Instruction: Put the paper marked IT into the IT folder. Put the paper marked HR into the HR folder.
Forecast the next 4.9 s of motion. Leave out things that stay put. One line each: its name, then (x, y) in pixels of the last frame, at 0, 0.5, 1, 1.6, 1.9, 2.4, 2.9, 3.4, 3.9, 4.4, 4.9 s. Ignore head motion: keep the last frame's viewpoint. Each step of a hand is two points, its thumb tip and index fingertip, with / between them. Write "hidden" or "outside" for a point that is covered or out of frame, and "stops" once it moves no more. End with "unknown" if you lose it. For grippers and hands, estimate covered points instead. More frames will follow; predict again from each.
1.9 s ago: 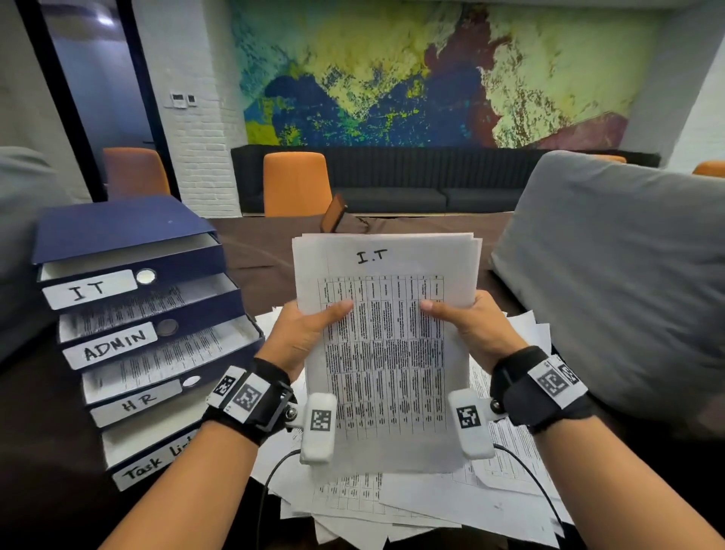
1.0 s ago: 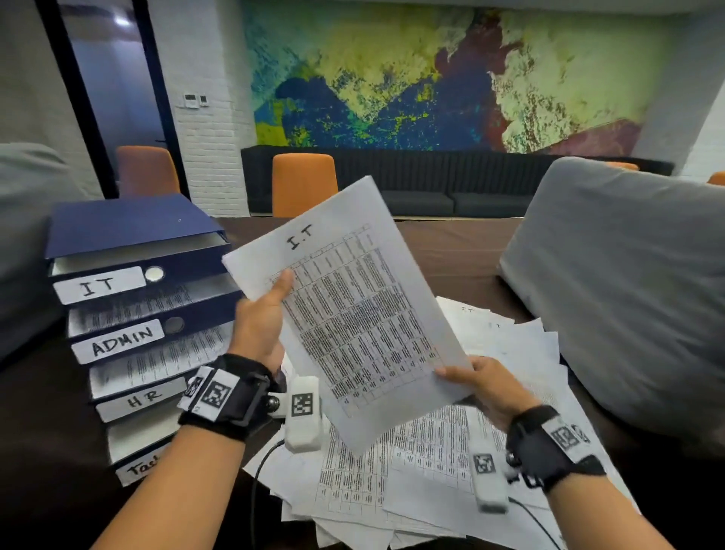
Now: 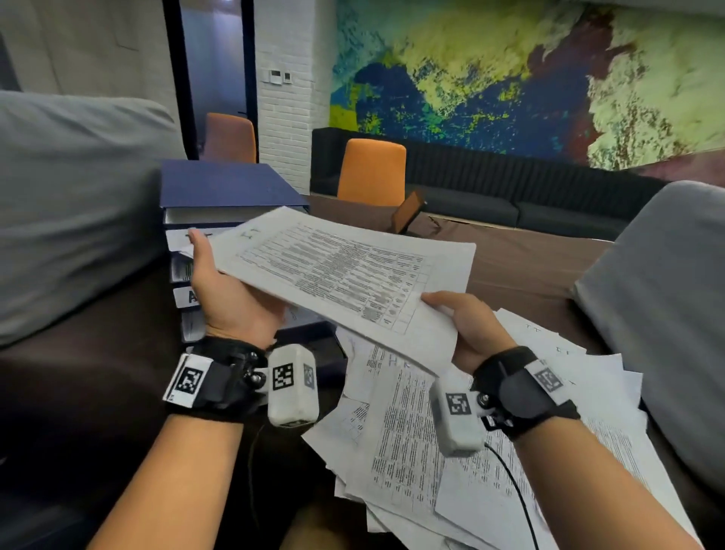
stack of papers marked I.T: (343, 278) (315, 231) (238, 215) stops
papers marked H.R: (606, 465) (606, 465) (606, 465) (606, 465) (606, 465) (663, 478) (522, 440) (478, 435) (470, 432) stops
left hand: (199, 237)/(270, 219) (189, 187)/(268, 201) (218, 233)/(257, 243) (393, 351)/(404, 363) (422, 412)/(427, 415) (422, 416)/(426, 416) (396, 412)/(402, 409) (394, 418)/(394, 417) (386, 412)/(389, 415) stops
right hand: (419, 299)/(405, 286) (385, 245)/(372, 229) (319, 236)/(314, 260) (433, 339)/(429, 350) (490, 427)/(513, 422) (544, 469)/(539, 460) (471, 413)/(470, 408) (540, 465)/(601, 465) (584, 455)/(593, 462) (588, 463)/(606, 465) (613, 456)/(617, 468)

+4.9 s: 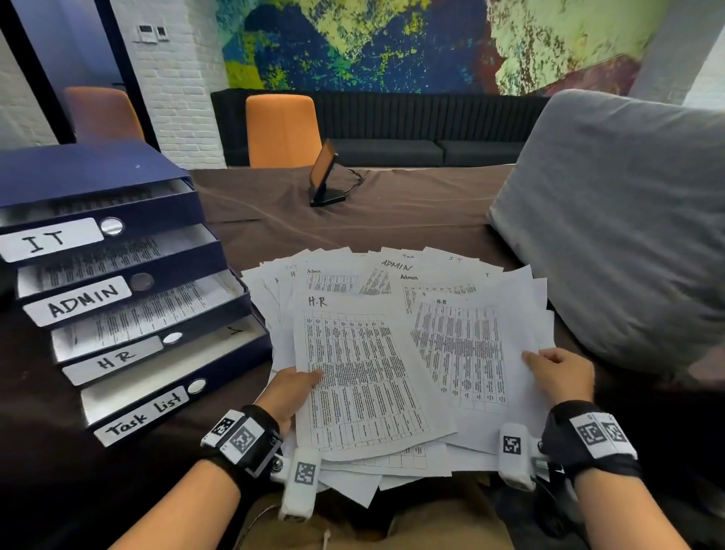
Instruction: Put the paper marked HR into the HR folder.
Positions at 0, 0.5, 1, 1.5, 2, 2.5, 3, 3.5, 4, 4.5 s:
papers marked H.R: (365, 374) (365, 376) (344, 382) (339, 346) (317, 331) (344, 360) (347, 351) (375, 243) (379, 233) (371, 273)
left hand: (320, 371)/(324, 374) (320, 373)/(324, 375) (307, 339)/(329, 350) (293, 369)/(299, 373) (291, 352)/(311, 364) (299, 371)/(302, 377) (304, 355)/(315, 353) (318, 264)/(308, 257) (323, 245)/(318, 221) (302, 253)/(294, 243)
right hand: (525, 355)/(528, 365) (591, 337)/(576, 336) (480, 331)/(468, 331) (422, 334)/(436, 345) (427, 373)/(430, 376) (540, 342)/(537, 360) (411, 336)/(423, 329) (413, 244)/(408, 233) (418, 229)/(418, 209) (405, 289)/(404, 272)

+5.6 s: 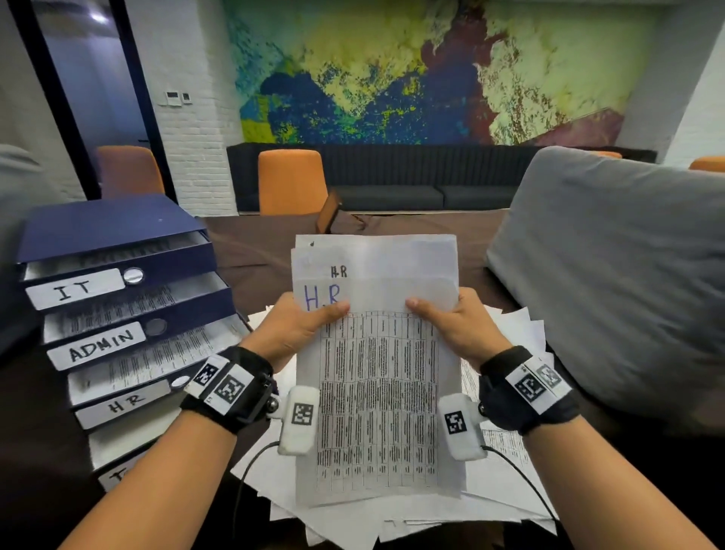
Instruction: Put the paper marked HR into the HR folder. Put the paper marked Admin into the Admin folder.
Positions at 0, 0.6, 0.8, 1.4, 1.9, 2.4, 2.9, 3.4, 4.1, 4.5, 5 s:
papers marked H.R: (378, 363) (376, 342) (358, 313) (318, 346) (337, 353) (283, 319) (283, 340) (181, 355) (154, 360) stops
left hand: (346, 304)/(347, 298) (347, 323)/(348, 310) (325, 296)/(318, 291) (216, 325)/(246, 311) (164, 327)/(254, 309) (102, 326)/(202, 299) (125, 345)/(208, 319) (174, 342)/(215, 345) (184, 338)/(188, 336) (183, 387)/(172, 387) (325, 370)/(328, 360)
right hand: (410, 299)/(407, 296) (405, 336)/(405, 316) (412, 356)/(407, 352) (370, 372)/(366, 360) (405, 366)/(393, 358) (359, 315)/(333, 302) (352, 334)/(324, 329) (268, 320)/(271, 348) (331, 339)/(332, 360) (359, 346)/(357, 365) (415, 357)/(429, 376)

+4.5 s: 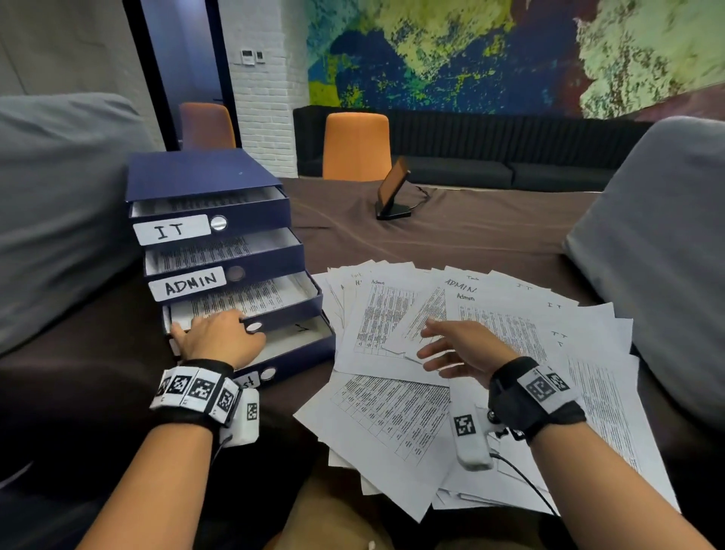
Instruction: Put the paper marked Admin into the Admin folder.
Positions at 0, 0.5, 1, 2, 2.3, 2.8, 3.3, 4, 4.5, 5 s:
papers marked Admin: (504, 329) (504, 329) (485, 343) (406, 371) (407, 373) (411, 387) (397, 390) (389, 371) (389, 361) (403, 383)
left hand: (256, 333)/(246, 331) (391, 336)/(394, 327) (402, 367)/(403, 362) (355, 378)/(359, 372) (351, 381)/(360, 371) (347, 382)/(359, 381) (356, 353)/(365, 366) (349, 388)/(356, 376) (351, 389)/(358, 377) (360, 397)/(362, 384)
right hand: (427, 318)/(422, 337) (484, 338)/(497, 360) (467, 378)/(463, 385) (503, 361)/(507, 366) (571, 367)/(562, 371) (568, 375)/(556, 379) (539, 381)/(523, 378) (464, 339)/(464, 342) (452, 323)/(460, 329) (623, 367)/(627, 371)

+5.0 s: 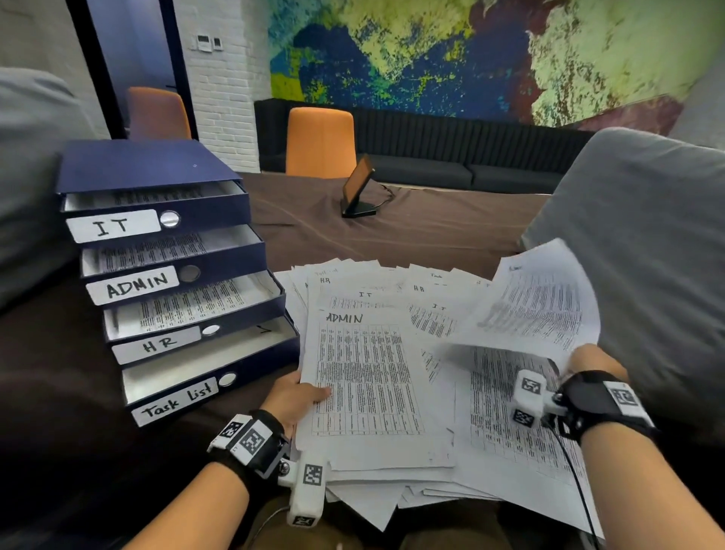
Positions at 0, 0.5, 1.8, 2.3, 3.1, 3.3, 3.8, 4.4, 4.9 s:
papers marked Admin: (368, 383) (382, 385) (408, 281) (422, 317) (418, 325) (418, 326) (348, 273) (298, 273) (241, 266)
left hand: (325, 399)/(327, 384) (333, 353)/(341, 366) (362, 306)/(357, 295) (381, 310)/(378, 288) (372, 310)/(377, 301) (378, 322)/(378, 307) (324, 268)/(319, 285) (122, 248)/(221, 225) (186, 250)/(224, 251)
right hand: (572, 357)/(575, 361) (447, 381)/(434, 386) (480, 332)/(473, 317) (469, 345)/(462, 333) (449, 355)/(446, 343) (449, 358)/(447, 343) (423, 356)/(409, 349) (372, 286)/(354, 277) (294, 257)/(290, 268)

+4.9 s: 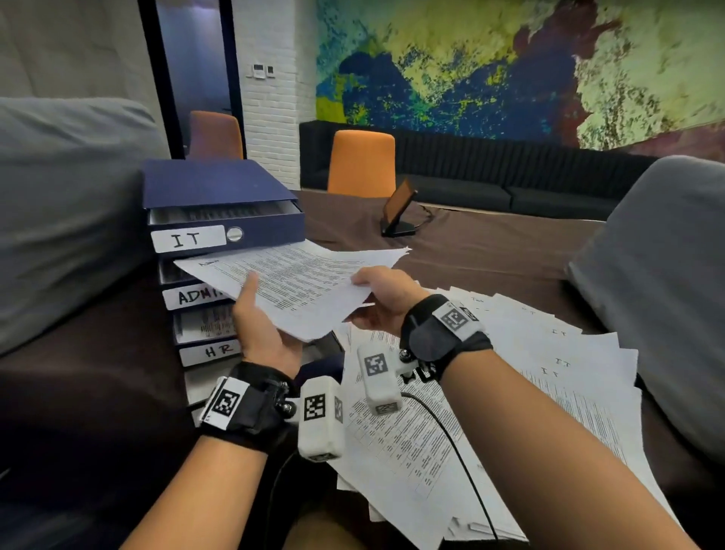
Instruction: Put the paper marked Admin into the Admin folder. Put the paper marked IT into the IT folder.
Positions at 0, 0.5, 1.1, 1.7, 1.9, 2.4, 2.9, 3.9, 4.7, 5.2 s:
papers marked Admin: (297, 281) (266, 270) (274, 267) (252, 267) (233, 261) stops
printed sheet marked IT: (410, 437) (410, 437) (410, 437) (410, 437) (410, 437) (410, 437) (410, 437) (490, 414) (423, 390) (448, 411)
printed sheet marked IT: (589, 437) (589, 437) (589, 437) (589, 437) (589, 437) (589, 437) (589, 437) (589, 437) (584, 452) (573, 450)
left hand: (256, 265)/(286, 267) (208, 260)/(251, 263) (235, 267)/(249, 266) (191, 269)/(245, 279) (231, 277)/(258, 287) (330, 310)/(344, 317) (401, 377)/(404, 388) (405, 382)/(377, 363) (375, 408)/(370, 354) (417, 399)/(415, 400)
right hand: (351, 276)/(346, 286) (321, 280)/(310, 277) (369, 269)/(368, 268) (329, 260)/(320, 286) (325, 273)/(321, 295) (411, 324)/(406, 339) (543, 434)/(571, 434) (518, 417)/(517, 418) (505, 458)/(526, 426) (453, 440)/(482, 399)

